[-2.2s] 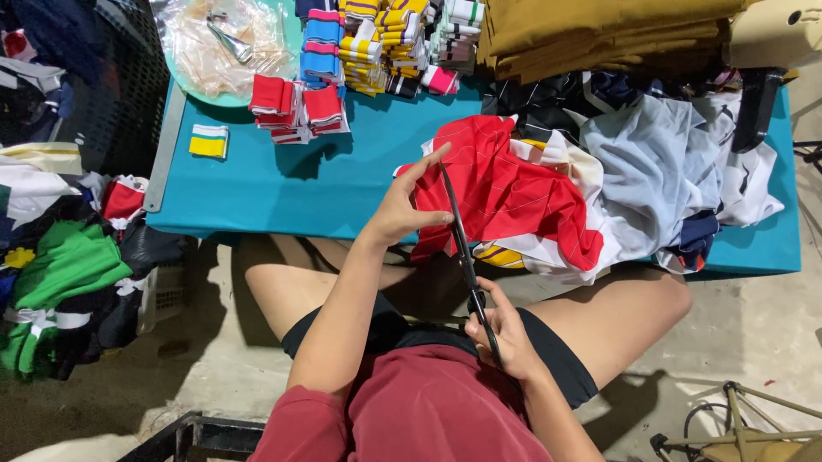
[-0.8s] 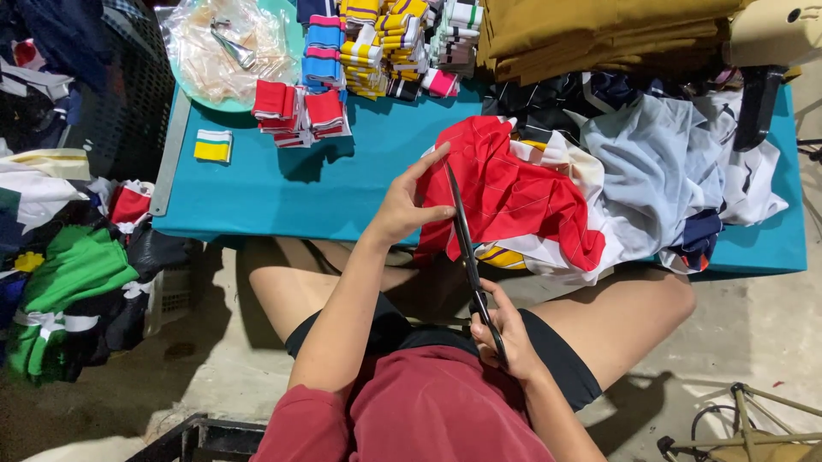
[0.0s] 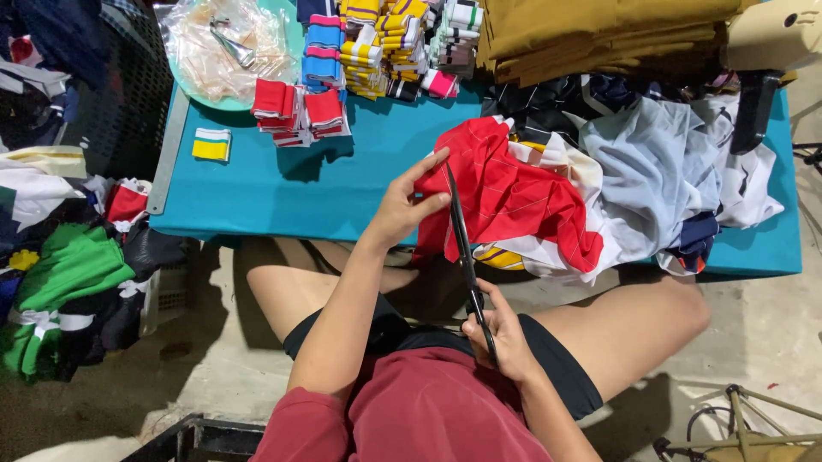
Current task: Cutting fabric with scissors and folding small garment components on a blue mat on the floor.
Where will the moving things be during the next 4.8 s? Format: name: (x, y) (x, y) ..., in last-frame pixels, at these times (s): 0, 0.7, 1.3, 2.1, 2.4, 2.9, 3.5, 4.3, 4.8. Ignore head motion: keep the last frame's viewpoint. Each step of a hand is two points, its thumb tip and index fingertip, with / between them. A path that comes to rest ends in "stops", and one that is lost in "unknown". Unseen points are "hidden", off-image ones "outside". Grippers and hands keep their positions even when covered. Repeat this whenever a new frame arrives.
left hand: (450, 195)/(450, 154) (465, 221)/(449, 138) (446, 185)/(446, 154) (457, 216)/(451, 146) (458, 221)/(452, 151) (443, 194)/(445, 156) (445, 194)/(445, 150) (441, 186)/(440, 154) (449, 203)/(440, 143)

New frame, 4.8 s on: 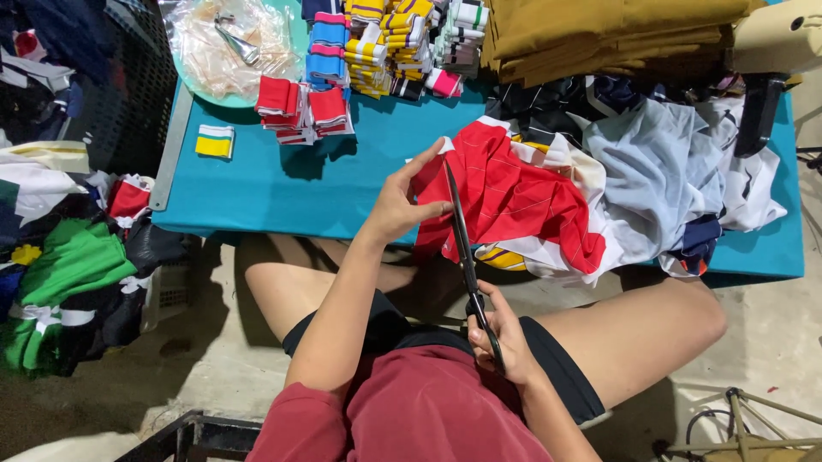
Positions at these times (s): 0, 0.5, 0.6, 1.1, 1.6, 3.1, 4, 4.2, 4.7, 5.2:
black tailor's scissors: (471, 280) (468, 279) (468, 280) (467, 280) (468, 279) (460, 268) (453, 257) (454, 257) (454, 255) (452, 242)
left hand: (452, 202)/(445, 143) (457, 214)/(449, 149) (456, 215)/(448, 150) (443, 191)/(447, 154) (453, 208)/(451, 148) (443, 172)/(451, 182) (443, 178)/(452, 176) stops
right hand: (468, 330)/(467, 285) (462, 328)/(465, 282) (461, 327)/(465, 282) (455, 327)/(462, 283) (459, 324)/(463, 281) (450, 314)/(456, 272) (435, 300)/(449, 262) (436, 299)/(449, 261) (437, 297)/(450, 260) (438, 282)/(450, 250)

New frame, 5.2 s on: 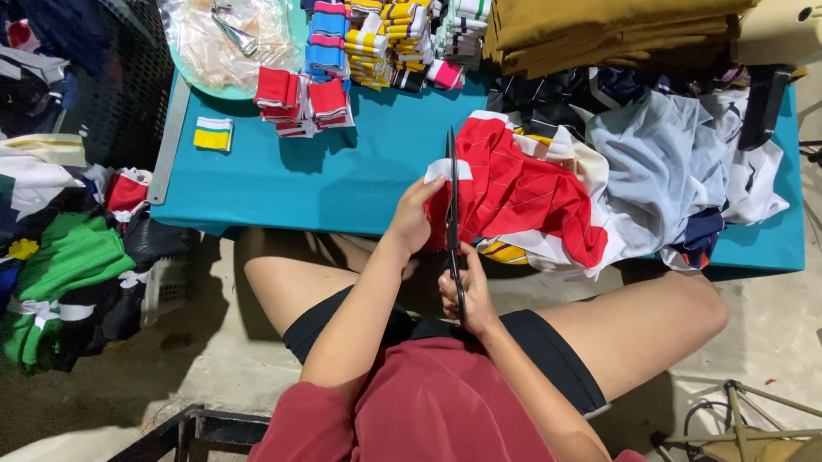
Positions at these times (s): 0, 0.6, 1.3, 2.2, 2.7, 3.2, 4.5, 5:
black tailor's scissors: (453, 236) (454, 208) (535, 175) (564, 162) stops
red fabric strip with white end: hidden (436, 202) (443, 200) (445, 213) (417, 194) (456, 201) (444, 212) (478, 229)
left hand: (448, 175)/(455, 173) (449, 157)/(454, 161) (461, 151)/(464, 159) (472, 185)/(456, 182) (400, 134)/(398, 140) (405, 159)/(403, 161) (417, 186)/(437, 153) (466, 193)/(487, 188)
right hand: (439, 276)/(451, 244) (444, 241)/(453, 221) (556, 230)/(550, 182) (505, 207)/(532, 160) (416, 254)/(418, 259) (475, 233)/(468, 237) (449, 229)/(439, 234) (462, 236)/(449, 234)

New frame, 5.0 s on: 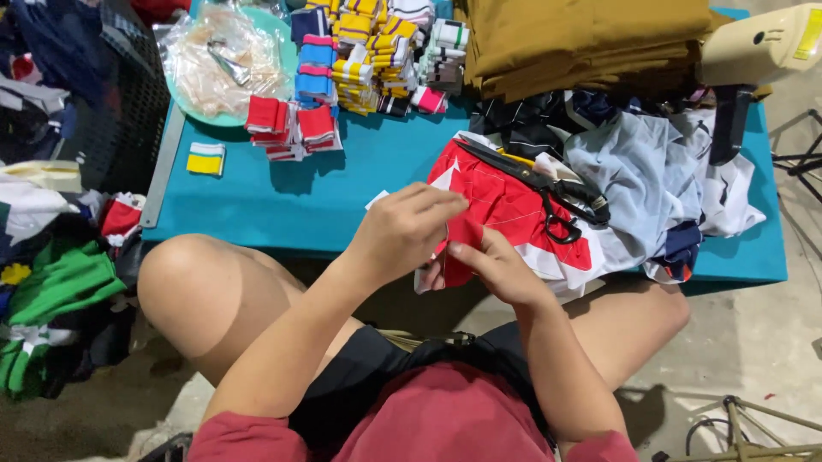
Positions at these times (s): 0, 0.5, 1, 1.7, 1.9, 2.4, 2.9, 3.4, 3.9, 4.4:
red fabric strip with white end: (459, 248) (421, 228) (419, 228) (405, 213) (411, 214) (383, 190) (424, 204) (409, 200) stops
left hand: (447, 213)/(466, 209) (415, 201)/(433, 191) (413, 197)/(429, 188) (396, 175)/(411, 171) (396, 176)/(413, 174) (281, 121)/(296, 115) (339, 198)/(332, 177) (462, 234)/(460, 222) (458, 213)/(456, 207) (462, 212)/(469, 210)
right hand: (443, 255)/(430, 253) (506, 216)/(495, 195) (440, 249)/(441, 195) (419, 236)/(429, 209) (409, 234)/(413, 219) (468, 249)/(468, 251) (495, 227)/(493, 228) (469, 243)/(464, 239) (480, 219)/(483, 225) (469, 203)/(461, 219)

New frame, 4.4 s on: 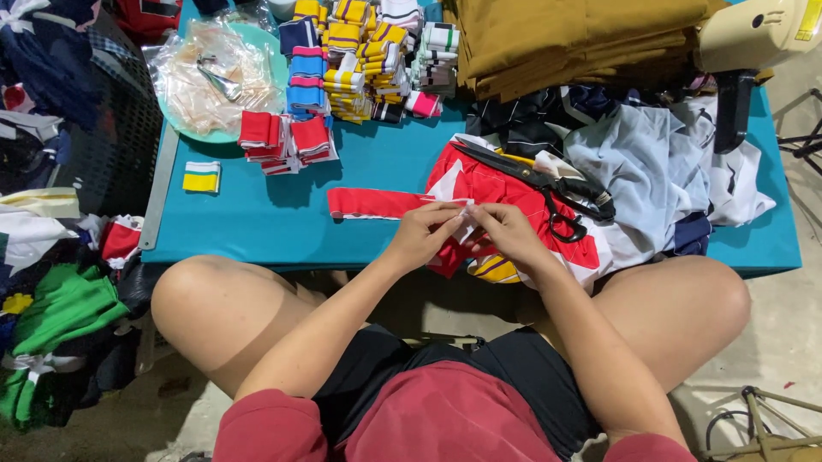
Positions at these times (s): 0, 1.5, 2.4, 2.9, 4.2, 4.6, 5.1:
red fabric strip with white end: (403, 205) (406, 205) (415, 204) (439, 219) (497, 221) (472, 210) (460, 203)
left hand: (462, 215)/(469, 213) (461, 209)/(469, 205) (480, 216)/(483, 217) (437, 204)/(435, 217) (346, 226)/(346, 234) (330, 191)/(333, 191) (346, 180)/(336, 163)
right hand: (469, 206)/(462, 222) (469, 217)/(468, 213) (493, 220)/(486, 215) (482, 225)/(485, 215) (656, 206)/(659, 207) (620, 223)/(626, 225) (591, 219)/(598, 216)

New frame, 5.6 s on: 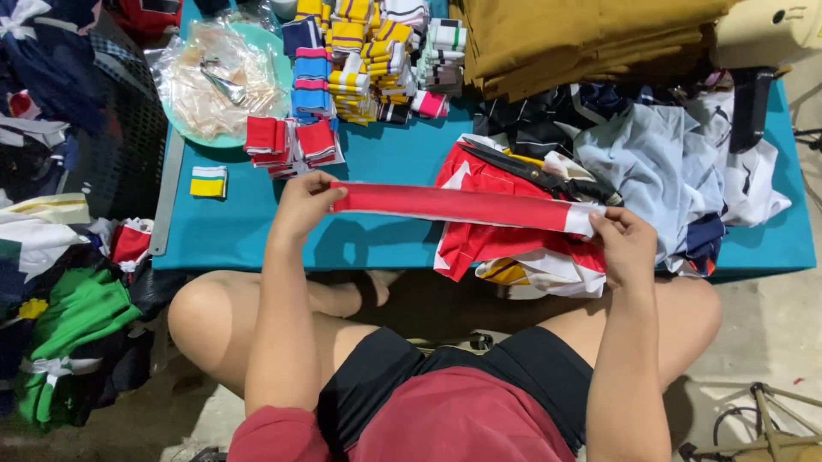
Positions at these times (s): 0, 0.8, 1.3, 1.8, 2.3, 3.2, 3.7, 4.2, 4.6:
red fabric strip with white end: (465, 207) (459, 200) (442, 230) (438, 231) (425, 231) (425, 255) (416, 235) (428, 212) (434, 213)
left hand: (344, 191)/(344, 188) (341, 182)/(341, 181) (436, 221)/(438, 214) (435, 222)/(436, 218) (432, 229)/(428, 217) (430, 257)/(433, 254) (375, 192)/(380, 196) (372, 190)/(381, 195) (378, 198)/(382, 197)
right hand: (595, 216)/(598, 213) (582, 203)/(584, 202) (451, 219)/(451, 211) (443, 221)/(440, 212) (445, 243)/(428, 217) (462, 228)/(441, 194) (439, 265)/(440, 266) (473, 231)/(485, 199) (479, 226)/(488, 216)

